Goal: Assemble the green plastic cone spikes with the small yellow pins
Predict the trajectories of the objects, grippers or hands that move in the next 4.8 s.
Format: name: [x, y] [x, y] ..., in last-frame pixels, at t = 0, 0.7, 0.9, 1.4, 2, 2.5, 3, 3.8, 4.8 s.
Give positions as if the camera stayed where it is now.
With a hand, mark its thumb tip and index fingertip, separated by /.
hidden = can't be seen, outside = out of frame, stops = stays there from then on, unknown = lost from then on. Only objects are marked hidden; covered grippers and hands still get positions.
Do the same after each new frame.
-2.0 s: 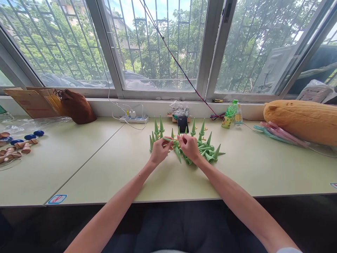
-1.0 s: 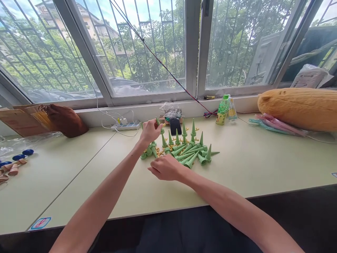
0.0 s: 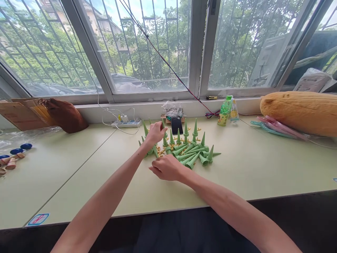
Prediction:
left hand: [168, 127]/[164, 131] [159, 146]/[161, 146] [157, 149]/[161, 148] [159, 148]/[163, 144] [161, 150]/[165, 149] [162, 148]/[164, 145] [166, 146]/[165, 143] stops
right hand: [152, 168]/[160, 172] [163, 153]/[164, 155] [170, 148]/[169, 149] [166, 154]/[165, 151] [164, 157]/[166, 159] [168, 156]/[167, 157] [170, 147]/[169, 146] [169, 146]/[168, 143] [168, 144]/[169, 146]

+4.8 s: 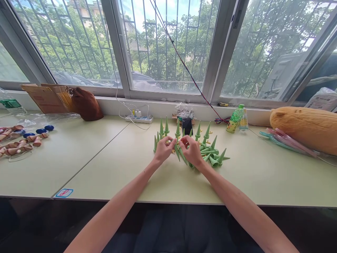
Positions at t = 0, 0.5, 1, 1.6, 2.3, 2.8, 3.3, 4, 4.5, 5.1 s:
green plastic cone spike: [173, 143] [172, 142] [173, 142] [174, 142] [173, 142] [176, 142] [177, 141] [180, 141] [180, 142] [178, 139]
left hand: [178, 141]/[175, 143] [178, 140]/[175, 143] [179, 141]/[176, 143] [179, 141]/[177, 144] [177, 139]/[175, 143] [180, 144]/[179, 144] [181, 145]/[179, 143] [178, 140]/[178, 139] [177, 137]/[183, 152] [184, 147]/[179, 150]
right hand: [181, 142]/[180, 143] [180, 142]/[179, 144] [181, 141]/[180, 144] [181, 141]/[181, 143] [179, 141]/[179, 143] [181, 139]/[186, 148] [183, 138]/[186, 146] stops

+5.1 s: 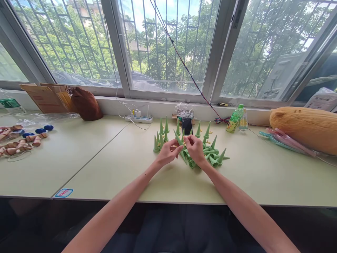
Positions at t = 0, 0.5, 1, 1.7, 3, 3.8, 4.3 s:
green plastic cone spike: [179, 139] [181, 140] [181, 143] [180, 142] [182, 146] [180, 143] [182, 142]
left hand: [184, 147]/[179, 150] [183, 145]/[182, 144] [180, 138]/[184, 152] [185, 148]/[180, 150] [181, 141]/[180, 153] [184, 148]/[183, 146] [180, 139]/[183, 151]

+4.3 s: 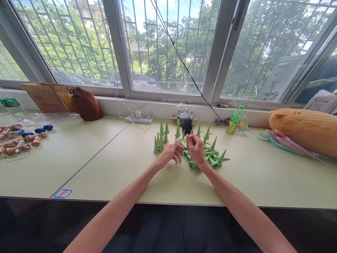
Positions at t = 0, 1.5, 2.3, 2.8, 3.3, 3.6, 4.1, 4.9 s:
left hand: [180, 139]/[183, 152] [185, 146]/[181, 142] [180, 140]/[183, 151] [185, 148]/[183, 149] [183, 147]/[185, 142] [182, 142]/[181, 145] [184, 144]/[181, 152] [182, 147]/[184, 143]

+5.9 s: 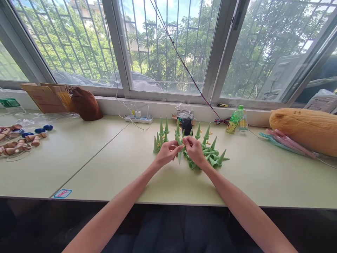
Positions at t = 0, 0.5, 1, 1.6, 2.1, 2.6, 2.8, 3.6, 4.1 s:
left hand: [184, 147]/[179, 151] [183, 148]/[184, 145] [179, 138]/[181, 150] [183, 145]/[180, 152] [185, 149]/[180, 146] [186, 148]/[180, 143] [177, 138]/[181, 152] [184, 147]/[182, 149] [182, 149]/[185, 144]

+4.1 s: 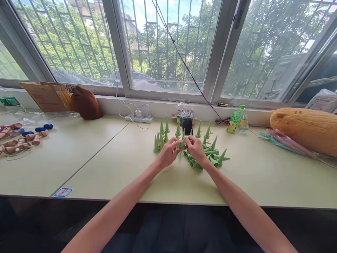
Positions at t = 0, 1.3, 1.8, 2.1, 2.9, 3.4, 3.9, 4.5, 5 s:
green plastic cone spike: [182, 143] [181, 150] [181, 141] [180, 141] [178, 139] [178, 139] [179, 138] [174, 134] [173, 133]
small yellow pin: [185, 142] [181, 144] [183, 144] [183, 145] [179, 145] [179, 146] [179, 145] [175, 142] [174, 141]
left hand: [182, 148]/[185, 143] [182, 145]/[179, 152] [183, 147]/[177, 152] [183, 147]/[176, 153] [180, 143]/[177, 148] [181, 145]/[176, 150] [182, 145]/[177, 151] [177, 139]/[176, 142] [175, 138]/[175, 141]
right hand: [184, 137]/[187, 145] [182, 142]/[187, 149] [182, 140]/[188, 148] [182, 141]/[188, 148] [176, 146]/[182, 147] [176, 147]/[183, 149] [176, 147]/[182, 150] [182, 140]/[183, 144] [181, 148]/[180, 144]

